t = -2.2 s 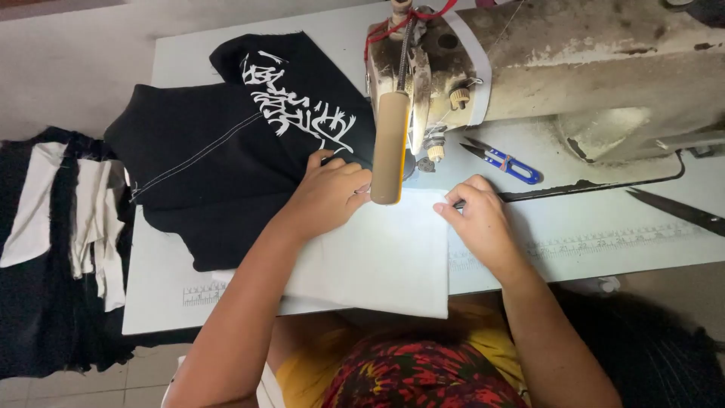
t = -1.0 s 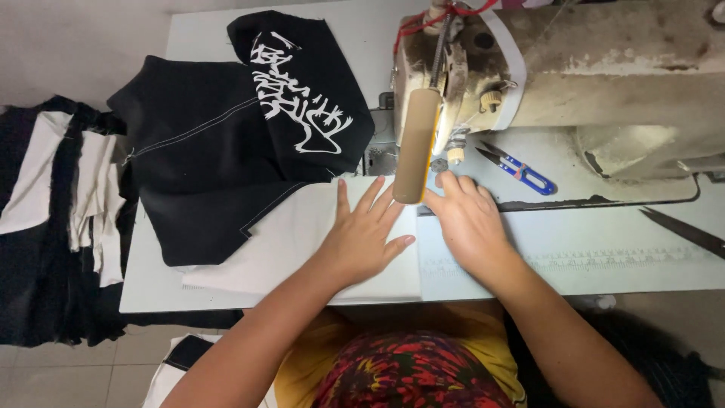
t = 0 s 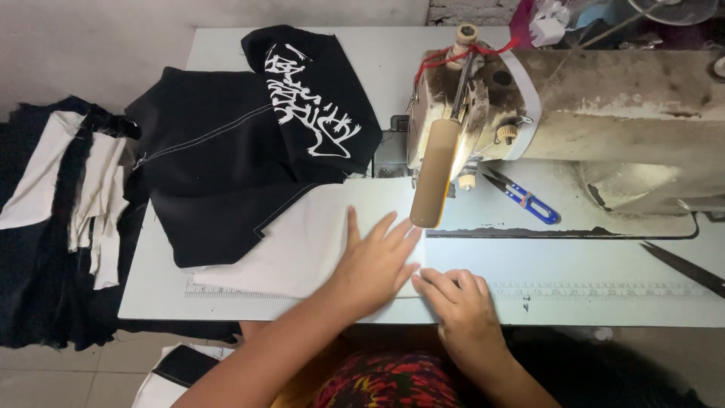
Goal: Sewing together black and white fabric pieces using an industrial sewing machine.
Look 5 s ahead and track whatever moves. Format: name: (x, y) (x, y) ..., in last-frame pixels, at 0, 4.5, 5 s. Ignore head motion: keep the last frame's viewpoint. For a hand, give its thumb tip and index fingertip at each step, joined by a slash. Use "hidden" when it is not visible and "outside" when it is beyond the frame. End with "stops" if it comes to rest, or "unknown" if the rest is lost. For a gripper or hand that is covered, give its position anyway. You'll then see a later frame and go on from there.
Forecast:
black and white garment with white lettering: (283, 179) (261, 182) (261, 182)

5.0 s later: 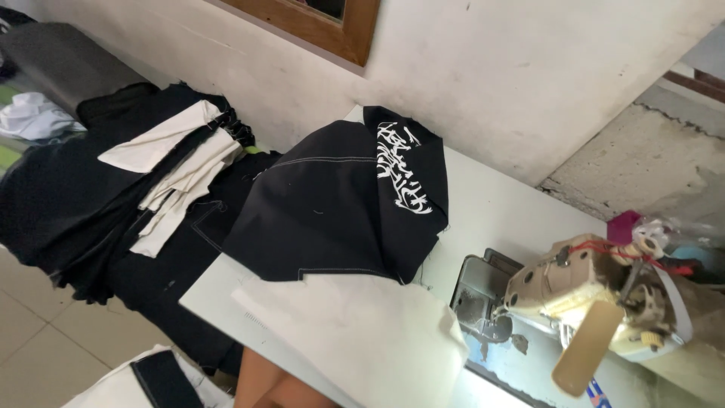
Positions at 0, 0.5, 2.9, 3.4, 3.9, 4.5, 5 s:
black and white garment with white lettering: (346, 255) (346, 255) (346, 255) (346, 255) (346, 255) (350, 250) (359, 245)

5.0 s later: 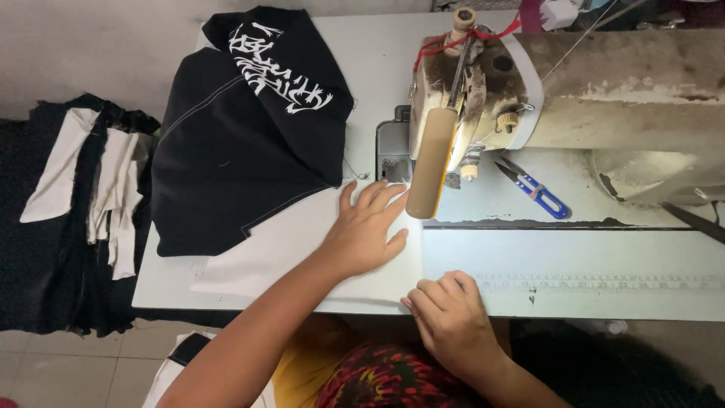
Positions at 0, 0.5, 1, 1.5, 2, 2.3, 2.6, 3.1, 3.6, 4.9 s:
black and white garment with white lettering: (278, 176) (276, 180) (279, 178) (284, 177) (285, 178) (285, 168) (284, 166) (280, 167) (280, 153) (276, 195)
blue thread snips: (536, 190) (536, 190) (536, 190) (536, 190) (536, 190) (536, 190) (536, 190) (536, 190) (536, 190) (423, 185)
left hand: (402, 232)/(409, 197) (403, 195)/(404, 187) (394, 186)/(397, 194) (421, 229)/(420, 204) (420, 228)/(419, 202) (415, 213)/(421, 186) (414, 214)/(424, 187) (406, 246)/(413, 213) (401, 199)/(404, 178) (385, 194)/(360, 204)
right hand: (406, 296)/(416, 305) (411, 296)/(421, 302) (416, 299)/(424, 307) (437, 213)/(440, 205) (444, 167)/(450, 172) (446, 174)/(454, 171) (450, 211)/(443, 194) (445, 275)/(416, 254) (431, 232)/(415, 220) (420, 193)/(439, 199)

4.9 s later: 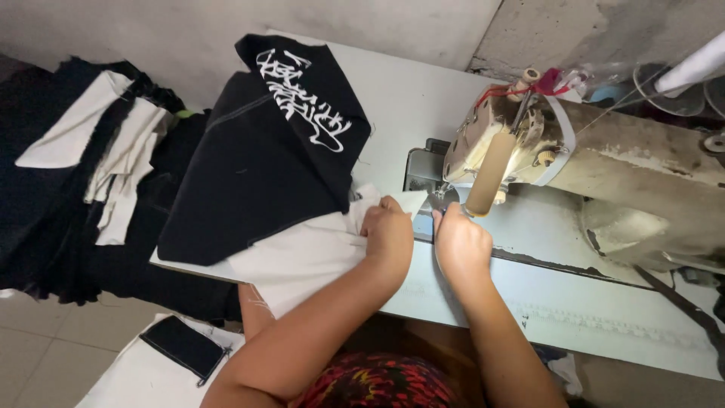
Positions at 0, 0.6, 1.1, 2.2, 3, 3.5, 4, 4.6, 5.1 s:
black and white garment with white lettering: (294, 193) (303, 189) (361, 157) (368, 198) (375, 199) (378, 201) (378, 209) (357, 200) (359, 193)
blue thread snips: (444, 207) (498, 236) stops
left hand: (402, 211)/(378, 215) (312, 114)/(310, 102) (438, 152)/(438, 123) (315, 194)/(300, 199) (361, 214)/(379, 225) (392, 314)/(414, 280) (370, 315)/(392, 263) (231, 210)/(202, 194) (407, 281)/(409, 278)
right hand: (436, 215)/(452, 224) (370, 283)/(369, 256) (430, 279)/(430, 252) (400, 258)/(421, 256) (436, 253)/(443, 247) (437, 239)/(424, 241) (424, 250)/(412, 246) (426, 263)/(419, 250) (429, 315)/(425, 289)

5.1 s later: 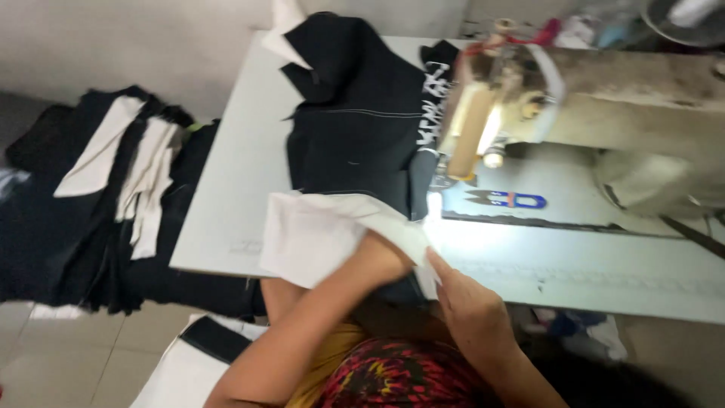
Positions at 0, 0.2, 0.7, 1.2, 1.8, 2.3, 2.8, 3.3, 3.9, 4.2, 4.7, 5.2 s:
black and white garment with white lettering: (357, 170) (367, 171) (367, 153) (367, 148) (366, 150) (361, 152) (359, 147) (361, 134) (368, 106) (372, 89) (350, 105) (335, 167)
blue thread snips: (509, 198) (509, 198) (509, 198) (509, 198) (509, 198) (509, 198) (509, 198) (509, 198) (509, 198) (509, 198) (506, 202) (454, 186)
left hand: (415, 250)/(418, 248) (401, 250)/(405, 246) (397, 212)/(401, 206) (379, 210)/(385, 201) (362, 245)/(370, 232) (430, 237)/(409, 233) (424, 253)/(434, 232) (417, 227)/(432, 212) (419, 188)/(430, 180) (421, 169)/(429, 162) (414, 163)/(404, 140) (425, 244)/(404, 212)
right hand: (440, 280)/(431, 255) (453, 288)/(449, 252) (444, 262)/(443, 224) (458, 267)/(442, 220) (453, 263)/(442, 222) (444, 261)/(441, 241) (452, 272)/(443, 250) (453, 247)/(441, 226) (451, 210)/(442, 193) (478, 198)/(472, 180) (503, 205)/(510, 204) (443, 192)/(450, 206)

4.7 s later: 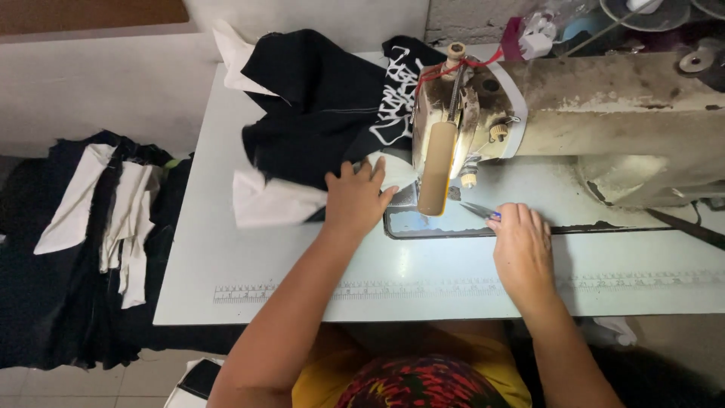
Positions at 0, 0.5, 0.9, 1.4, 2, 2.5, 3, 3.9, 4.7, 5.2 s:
black and white garment with white lettering: (323, 136) (315, 201) (307, 178) (314, 189) (306, 186) (304, 165) (313, 177) (310, 211) (309, 227) (298, 227)
blue thread snips: (494, 215) (439, 205) (522, 191) stops
left hand: (395, 187)/(383, 163) (417, 268)/(392, 238) (365, 202)/(365, 169) (365, 231)/(367, 222) (317, 205)/(316, 203) (244, 166)/(240, 157) (362, 190)/(355, 164) (222, 129)/(216, 126) (343, 152)/(292, 121) (401, 215)/(403, 206)
right hand: (491, 220)/(498, 218) (429, 211)/(438, 226) (376, 262)/(377, 242) (411, 233)/(432, 206) (361, 271)/(346, 245) (336, 238)/(330, 209) (345, 247)/(352, 212) (408, 232)/(412, 219) (387, 270)/(379, 218) (388, 260)/(373, 228)

